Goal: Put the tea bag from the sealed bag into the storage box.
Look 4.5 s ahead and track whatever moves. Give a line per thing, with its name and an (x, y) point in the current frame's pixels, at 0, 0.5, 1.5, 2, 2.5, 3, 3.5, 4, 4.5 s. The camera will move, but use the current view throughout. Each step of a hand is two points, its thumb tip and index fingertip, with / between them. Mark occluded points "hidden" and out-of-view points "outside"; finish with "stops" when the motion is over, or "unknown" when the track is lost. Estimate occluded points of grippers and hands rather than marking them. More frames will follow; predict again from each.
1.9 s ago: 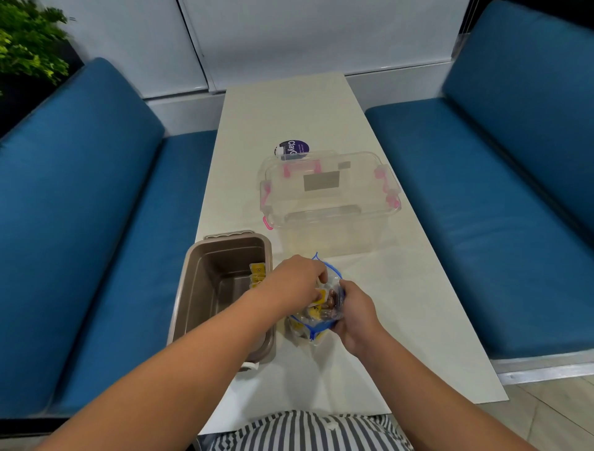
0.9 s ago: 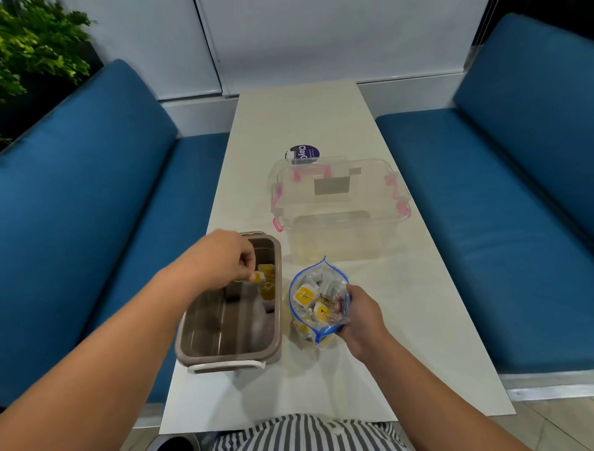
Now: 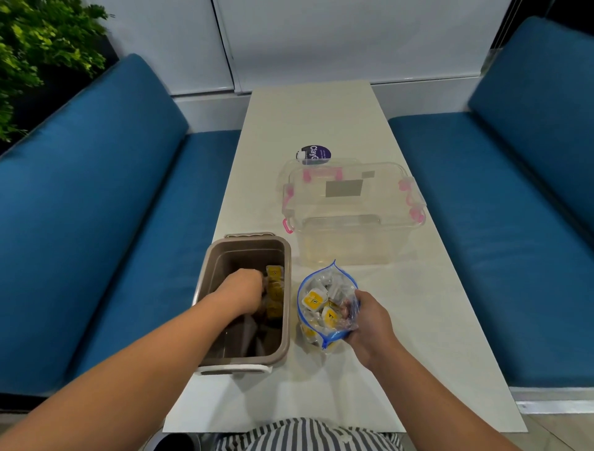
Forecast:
tea bag with yellow tag: (314, 300) (314, 300) (314, 300) (314, 300) (304, 272) (293, 239) (262, 314) (270, 312) (274, 314)
left hand: (259, 305)/(260, 296) (270, 305)/(264, 296) (276, 271)/(264, 270) (313, 289)/(315, 282) (327, 288)/(328, 290) (295, 236)/(282, 234) (257, 303)/(257, 303) (265, 298)/(268, 297) (268, 298)/(268, 294)

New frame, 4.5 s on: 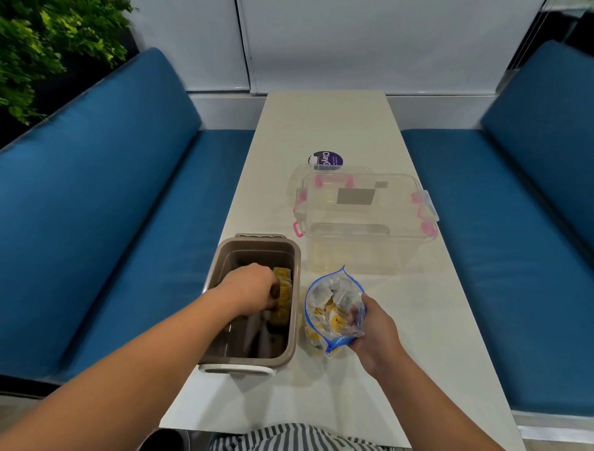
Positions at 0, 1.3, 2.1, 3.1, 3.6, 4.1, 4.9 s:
clear zip bag with blue seal: (334, 312) (348, 325) (341, 317) (336, 313) (335, 311) (336, 311) (374, 324)
tea bag with yellow tag: (336, 320) (347, 321) (330, 269) (275, 322) (278, 324) stops
left hand: (274, 301)/(273, 296) (338, 312)/(344, 303) (317, 267)/(328, 260) (269, 310)/(273, 305) (269, 307)/(272, 305) (334, 273)/(334, 273) (360, 330)/(361, 332)
right hand: (360, 300)/(347, 299) (362, 318)/(356, 315) (359, 319)/(361, 319) (350, 314)/(352, 315) (351, 310)/(347, 311) (342, 320)/(345, 331) (395, 327)/(394, 326)

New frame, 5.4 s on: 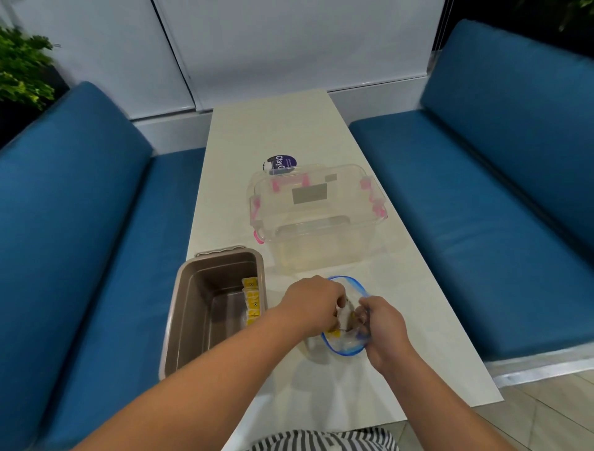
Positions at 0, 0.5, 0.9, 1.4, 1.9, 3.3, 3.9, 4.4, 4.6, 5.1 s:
clear zip bag with blue seal: (343, 319) (337, 319) (336, 320) (332, 320) (318, 315) (311, 312) (309, 313) (307, 315) (312, 323) (316, 329)
tea bag with yellow tag: hidden (341, 305) (341, 300) (337, 295) (269, 263) hidden (252, 342) (248, 338) stops
left hand: (337, 319)/(342, 303) (336, 296)/(328, 298) (340, 318)/(326, 312) (338, 289)/(331, 287) (270, 255)/(269, 256) (244, 330)/(252, 324) (246, 331)/(250, 328) (282, 270)/(282, 271) (309, 291)/(314, 289) (314, 301)/(307, 307)
right hand: (363, 307)/(363, 310) (363, 307)/(363, 310) (357, 307)/(354, 307) (356, 303)/(351, 305) (347, 301)/(342, 304) (334, 296)/(334, 300) (333, 296)/(330, 300) (333, 300)/(326, 300) stops

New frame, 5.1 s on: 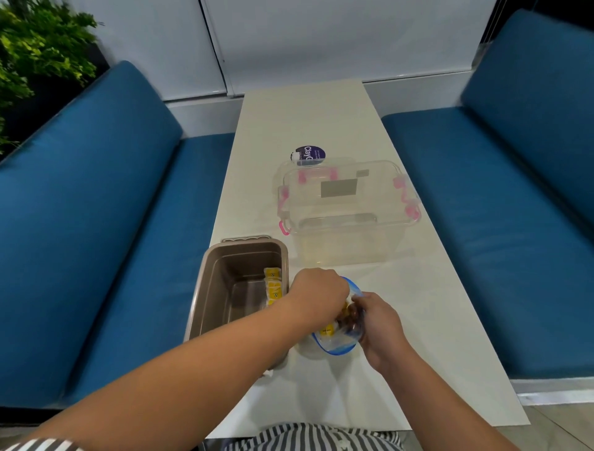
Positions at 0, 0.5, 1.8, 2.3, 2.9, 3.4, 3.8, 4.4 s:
clear zip bag with blue seal: (336, 327) (336, 326) (332, 324) (328, 315) stops
tea bag with yellow tag: hidden hidden (343, 301) (314, 260) (262, 332) (270, 338) stops
left hand: (337, 299)/(328, 304) (342, 304)/(326, 302) (344, 299)/(345, 296) (307, 248)/(314, 246) (255, 322)/(255, 324) (261, 325)/(268, 321) (264, 320)/(270, 320) (275, 298)/(271, 300)

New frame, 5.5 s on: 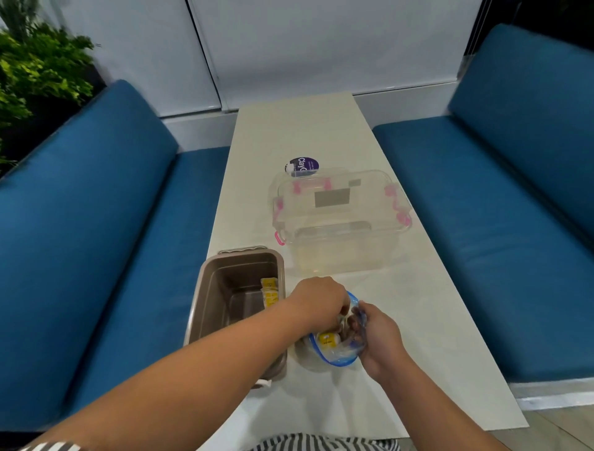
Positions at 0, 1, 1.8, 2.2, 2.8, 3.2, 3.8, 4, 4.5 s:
clear zip bag with blue seal: (336, 338) (332, 334) (331, 335) (331, 336) (332, 335) (328, 324) (329, 314) stops
tea bag with yellow tag: hidden (345, 312) (344, 304) (344, 318) (343, 326) (309, 279) (255, 350) (258, 364) (268, 356)
left hand: (341, 315)/(341, 313) (341, 317)/(332, 318) (341, 304)/(332, 302) (346, 307)/(340, 313) (342, 315)/(341, 313) (306, 272)/(306, 271) (247, 341)/(251, 343) (252, 353)/(255, 354) (264, 342)/(265, 339)
right hand: (358, 307)/(345, 311) (354, 309)/(348, 309) (355, 307)/(344, 309) (355, 306)/(342, 309) (356, 306)/(343, 309) (355, 301)/(342, 304) (346, 292)/(343, 298) stops

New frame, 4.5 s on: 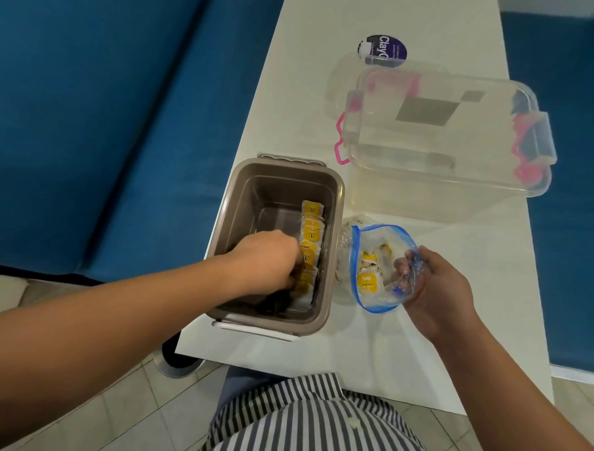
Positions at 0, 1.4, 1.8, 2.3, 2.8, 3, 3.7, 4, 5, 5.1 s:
clear zip bag with blue seal: (381, 267) (375, 286) (372, 286) (373, 281) (372, 279) (370, 278) (376, 266) stops
tea bag with yellow tag: hidden hidden hidden (386, 272) (394, 259) (402, 255) (322, 223) (291, 293) (300, 299) (300, 303)
left hand: (295, 278)/(296, 273) (376, 266)/(372, 271) (375, 283)/(375, 269) (386, 250)/(394, 266) (400, 242)/(404, 247) (410, 243)/(408, 240) (315, 216)/(323, 215) (291, 288)/(290, 283) (296, 284)/(299, 280) (295, 288)/(295, 283)
right hand: (412, 249)/(408, 257) (413, 268)/(393, 264) (414, 267)/(393, 263) (418, 267)/(397, 265) (417, 264)/(395, 262) (415, 263)/(396, 262) (413, 248)/(407, 254) (411, 250)/(407, 260) stops

